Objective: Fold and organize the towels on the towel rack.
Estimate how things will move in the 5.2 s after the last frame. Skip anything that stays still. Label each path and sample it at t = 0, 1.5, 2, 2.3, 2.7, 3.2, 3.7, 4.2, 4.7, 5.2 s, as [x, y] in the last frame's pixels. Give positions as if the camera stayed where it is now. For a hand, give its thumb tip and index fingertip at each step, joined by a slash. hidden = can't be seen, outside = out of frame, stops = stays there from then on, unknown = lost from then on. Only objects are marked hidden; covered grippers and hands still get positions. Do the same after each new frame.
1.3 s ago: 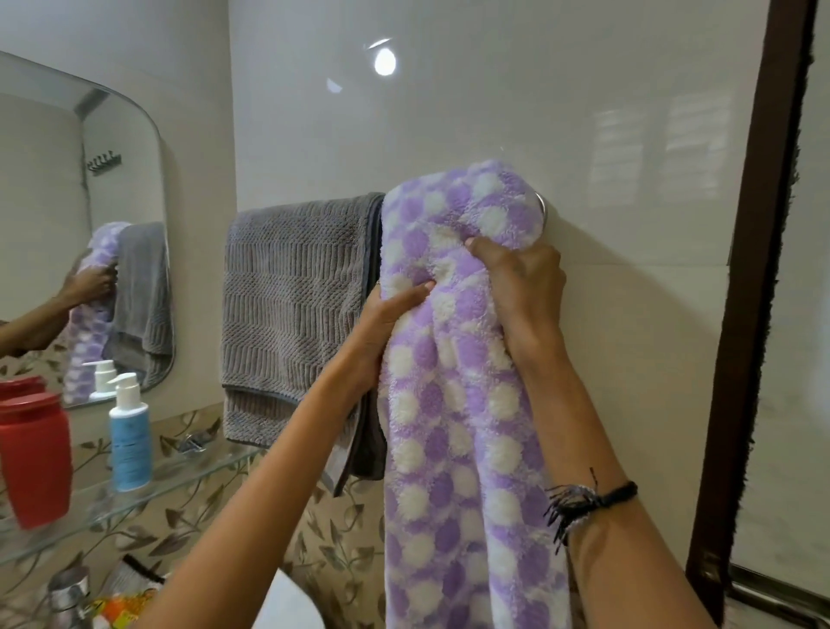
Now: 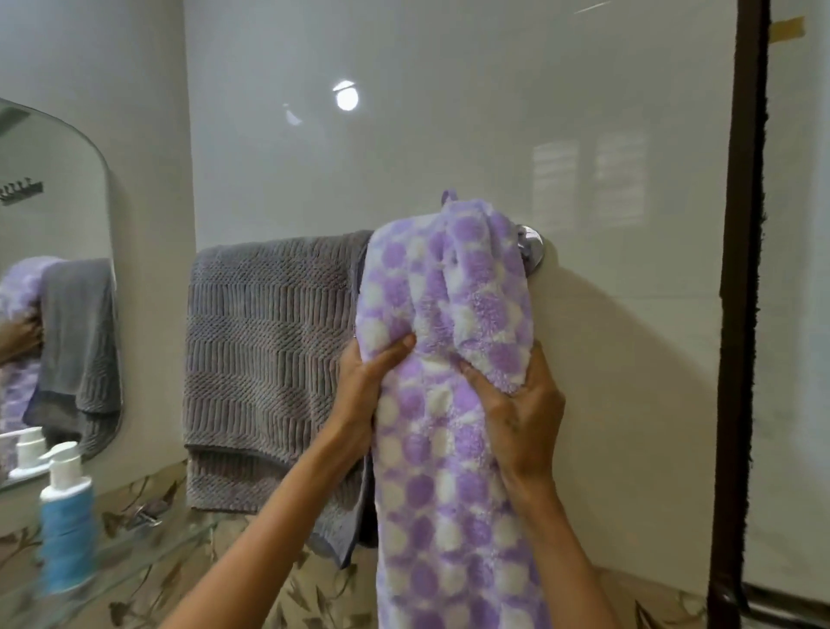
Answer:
purple polka-dot towel: [447, 415] [426, 467] [398, 552] [377, 568] [384, 611] [391, 618] outside outside outside outside
left hand: [416, 343]/[410, 318] [423, 454]/[426, 426] [368, 509]/[360, 449] [385, 496]/[366, 473] [376, 517]/[354, 491] [351, 507]/[334, 528] [377, 531]/[367, 520] [385, 544]/[371, 537] [389, 563]/[376, 577] [368, 563]/[354, 591]
right hand: [457, 359]/[504, 319] [425, 437]/[479, 349] [406, 544]/[435, 463] [375, 585]/[387, 522] [422, 503]/[402, 512] [446, 476]/[479, 536] [372, 547]/[394, 543] [432, 528]/[447, 603] [424, 542]/[411, 589] [402, 574]/[405, 576]

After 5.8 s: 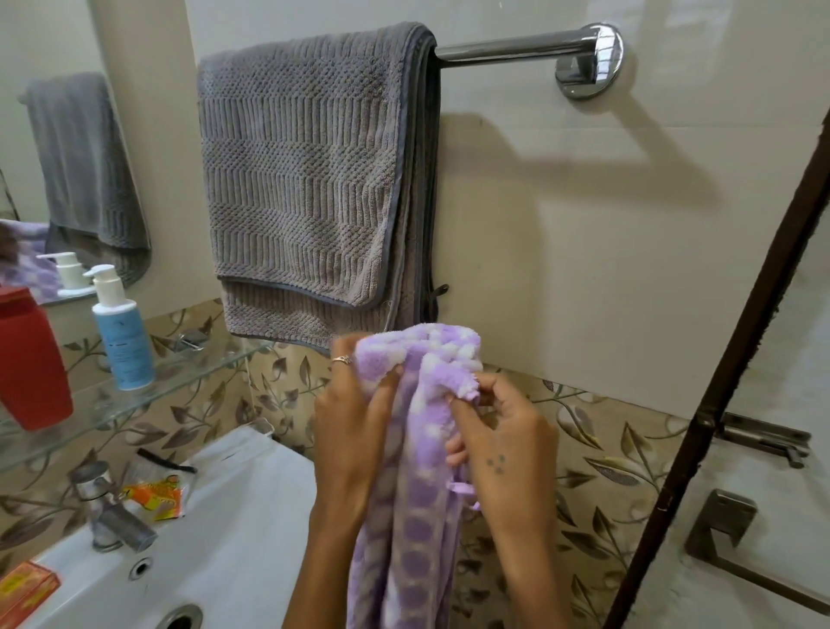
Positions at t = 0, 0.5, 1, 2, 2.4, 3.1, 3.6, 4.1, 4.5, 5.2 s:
purple polka-dot towel: [415, 467] [449, 471] [448, 474] [330, 213] [243, 43] [337, 84] [344, 159] [364, 180] [347, 184] [359, 195]
left hand: [400, 361]/[382, 342] [327, 390]/[315, 379] [290, 387]/[313, 386] [214, 201]/[100, 52] outside outside [341, 24]/[324, 50] [331, 48]/[308, 68] [329, 42]/[328, 59] [328, 46]/[306, 48]
right hand: [450, 386]/[447, 389] [553, 357]/[539, 364] [595, 359]/[594, 360] [454, 212]/outside outside outside outside/[397, 25] [453, 37]/[460, 52] [359, 42]/[374, 62] [343, 33]/[378, 46]

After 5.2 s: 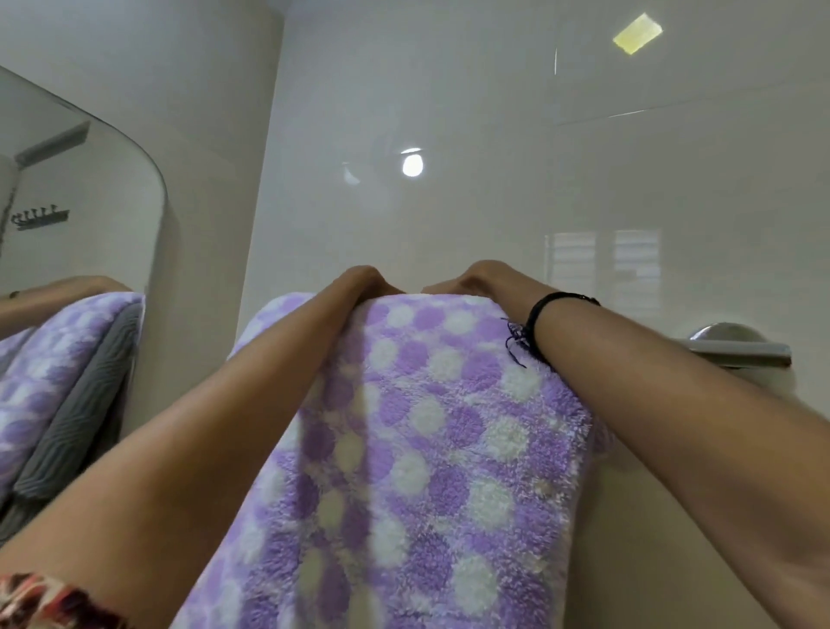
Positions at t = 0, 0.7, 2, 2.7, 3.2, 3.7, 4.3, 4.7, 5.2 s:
purple polka-dot towel: [415, 460] [393, 487] [399, 542] [378, 558] [367, 565] [372, 566] [373, 495] [400, 465] [401, 477]
left hand: [396, 303]/[376, 305] [402, 294]/[403, 306] [413, 292]/[406, 309] [291, 329]/[257, 335] [295, 359]/[247, 366] [295, 359]/[246, 367] [281, 268]/[287, 276] [317, 273]/[331, 283] [385, 280]/[390, 291]
right hand: [417, 295]/[444, 303] [426, 277]/[441, 297] [588, 520]/[552, 499] [489, 423]/[542, 402] [423, 442]/[502, 373] [469, 424]/[538, 388] [512, 275]/[521, 286] [541, 266]/[587, 270] [500, 292]/[528, 329]

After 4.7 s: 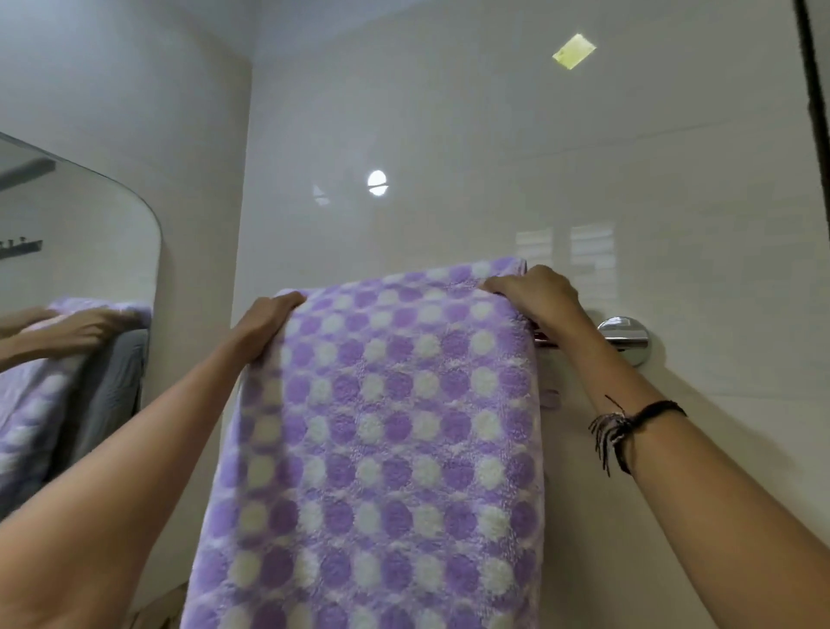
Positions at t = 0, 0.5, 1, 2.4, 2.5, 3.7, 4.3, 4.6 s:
purple polka-dot towel: [383, 447] [385, 456] [380, 474] [490, 491] [480, 498] [438, 453] [446, 475] [457, 518]
gray ribbed towel: hidden hidden hidden [645, 356] [665, 551] [621, 544] stops
left hand: [302, 295]/[314, 302] [360, 298]/[365, 306] [306, 302]/[302, 318] [348, 306]/[330, 328] [349, 306]/[329, 329] [416, 294]/[405, 313] [404, 294]/[387, 322] [404, 334]/[401, 308]
right hand: [482, 281]/[520, 281] [452, 304]/[477, 330] [503, 296]/[490, 304] [620, 350]/[632, 389] [622, 349]/[626, 378] [464, 299]/[486, 313] [468, 293]/[499, 317] [463, 313]/[459, 290]

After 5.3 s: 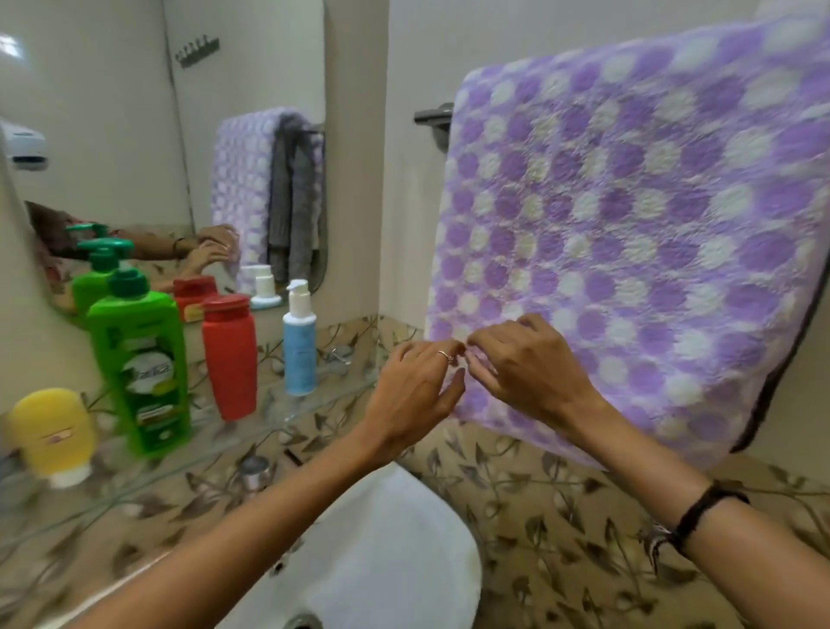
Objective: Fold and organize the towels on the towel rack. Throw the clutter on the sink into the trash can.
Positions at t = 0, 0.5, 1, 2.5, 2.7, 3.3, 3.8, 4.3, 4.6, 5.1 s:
clear plastic blister tray: hidden hidden [370, 450] outside outside outside outside stops
left hand: [463, 370]/[462, 359] [312, 456]/[305, 469] [324, 472]/[320, 475] unknown
right hand: [472, 350]/[485, 353] [310, 446]/[323, 466] [359, 463]/[359, 478] outside outside outside outside outside [257, 529]/[249, 530] [298, 515]/[309, 497]

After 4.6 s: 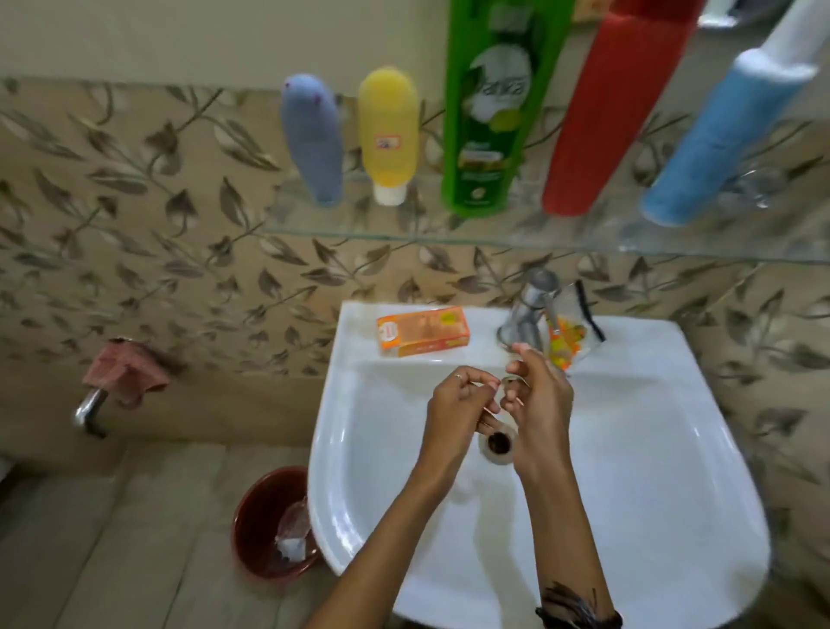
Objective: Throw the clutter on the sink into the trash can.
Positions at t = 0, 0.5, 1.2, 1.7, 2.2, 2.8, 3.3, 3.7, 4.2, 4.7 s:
orange and clear plastic wrapper: [569, 332] [569, 325] [589, 322] [597, 355] [366, 424] [217, 530] [253, 528] [246, 517] [228, 488] hidden
left hand: [485, 387]/[498, 388] [577, 348]/[580, 352] [577, 325]/[570, 318] [577, 373]/[584, 381] [337, 461]/[341, 475] [188, 554]/[187, 564] [243, 541]/[241, 551] [230, 501]/[236, 503] [319, 382]/[319, 387] [409, 352]/[390, 307]
right hand: [517, 352]/[510, 349] [554, 356]/[573, 344] [575, 363]/[569, 359] [614, 377]/[623, 376] [392, 438]/[396, 444] [235, 547]/[235, 555] [275, 531]/[272, 534] [239, 485]/[235, 492] [329, 365]/[322, 370] [463, 335]/[471, 326]

